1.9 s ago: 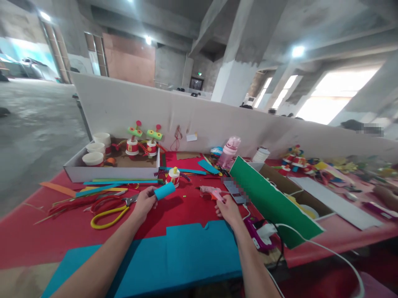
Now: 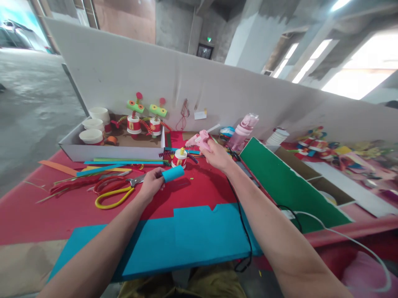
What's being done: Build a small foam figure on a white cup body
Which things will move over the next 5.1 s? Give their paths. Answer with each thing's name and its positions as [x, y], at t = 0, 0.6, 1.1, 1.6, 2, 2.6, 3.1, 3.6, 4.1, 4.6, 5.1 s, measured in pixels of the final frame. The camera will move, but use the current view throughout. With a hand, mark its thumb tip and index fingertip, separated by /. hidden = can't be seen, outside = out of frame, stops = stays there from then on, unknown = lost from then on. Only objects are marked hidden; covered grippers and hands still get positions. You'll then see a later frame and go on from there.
blue foam tube: [173, 174] [173, 174] [174, 174] [173, 174] [173, 174] [172, 173] [170, 173] [165, 164] [188, 133] [187, 138] [185, 141]
pink hot glue gun: [200, 139] [201, 140] [200, 138] [200, 138] [201, 140] [204, 150] [229, 162] [229, 170] [228, 177] stops
left hand: [166, 179]/[167, 176] [166, 180]/[167, 176] [166, 179]/[167, 175] [166, 179]/[167, 175] [165, 179]/[167, 175] [164, 179]/[166, 175] [164, 178]/[165, 173] [161, 170]/[162, 163] [179, 134]/[180, 130] [179, 140]/[179, 138] [175, 143]/[177, 141]
right hand: [202, 148]/[202, 150] [202, 149]/[201, 150] [202, 148]/[201, 147] [202, 147]/[202, 146] [202, 148]/[201, 148] [200, 155]/[201, 158] [226, 163]/[222, 174] unknown

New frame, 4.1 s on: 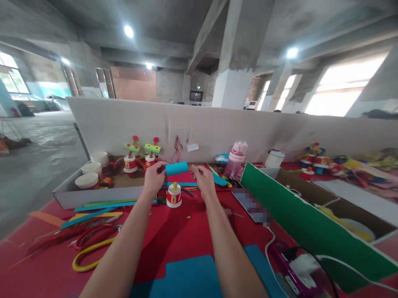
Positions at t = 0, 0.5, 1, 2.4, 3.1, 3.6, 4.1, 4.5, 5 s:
blue foam tube: [177, 168] [177, 172] [176, 176] [174, 179] stops
left hand: [167, 170]/[169, 165] [169, 176]/[170, 174] [166, 178]/[169, 176] [164, 181]/[167, 180] [160, 186]/[166, 180] [167, 185]/[164, 187] stops
right hand: [193, 164]/[192, 172] [185, 172]/[185, 175] [184, 178]/[185, 179] [182, 181]/[183, 182] [181, 182]/[183, 183] [181, 184]/[183, 182] [182, 185]/[185, 186] stops

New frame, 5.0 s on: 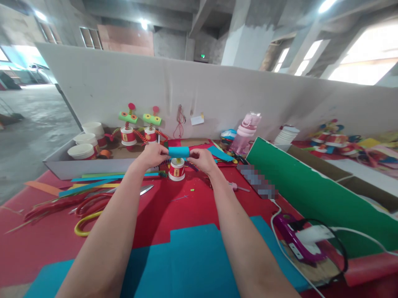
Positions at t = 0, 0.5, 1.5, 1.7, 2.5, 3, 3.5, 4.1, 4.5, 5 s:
left hand: [169, 158]/[164, 162] [170, 158]/[164, 162] [170, 158]/[167, 162] [170, 158]/[167, 162] [168, 156]/[168, 158] [157, 147]/[160, 145] [144, 132]/[146, 130] [153, 177]/[157, 174] [159, 180]/[164, 178] [159, 182]/[164, 178]
right hand: [187, 159]/[189, 161] [187, 160]/[187, 160] [187, 161]/[187, 162] [186, 161]/[187, 162] [187, 158]/[187, 153] [202, 148]/[202, 145] [237, 125]/[233, 129] [171, 197]/[168, 199] [182, 163]/[184, 162] [199, 155]/[198, 151]

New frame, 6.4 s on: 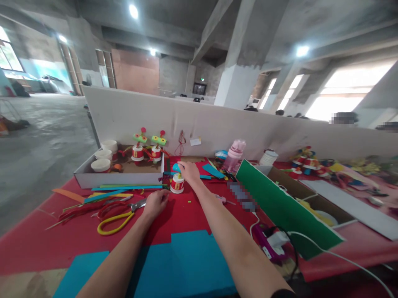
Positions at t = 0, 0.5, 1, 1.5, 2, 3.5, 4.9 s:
left hand: [166, 196]/[170, 194] [165, 196]/[170, 193] [161, 199]/[168, 200] [161, 194]/[168, 193] [166, 159]/[166, 160] [177, 169]/[173, 176] [176, 170]/[171, 178]
right hand: [179, 165]/[177, 163] [193, 166]/[191, 163] [183, 173]/[183, 175] [184, 172]/[187, 178] [183, 171]/[187, 177] [187, 172]/[187, 179] [186, 172]/[187, 181]

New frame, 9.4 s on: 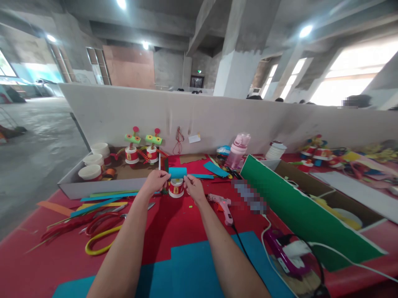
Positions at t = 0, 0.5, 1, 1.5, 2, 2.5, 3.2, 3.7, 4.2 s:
left hand: [172, 175]/[167, 183] [172, 175]/[167, 184] [171, 175]/[167, 183] [172, 173]/[167, 182] [172, 172]/[167, 179] [173, 175]/[169, 180] [174, 177]/[168, 181] [161, 165]/[162, 166] [155, 169]/[156, 171]
right hand: [184, 175]/[185, 184] [183, 175]/[185, 184] [184, 176]/[185, 184] [185, 174]/[184, 181] [188, 173]/[184, 173] unknown

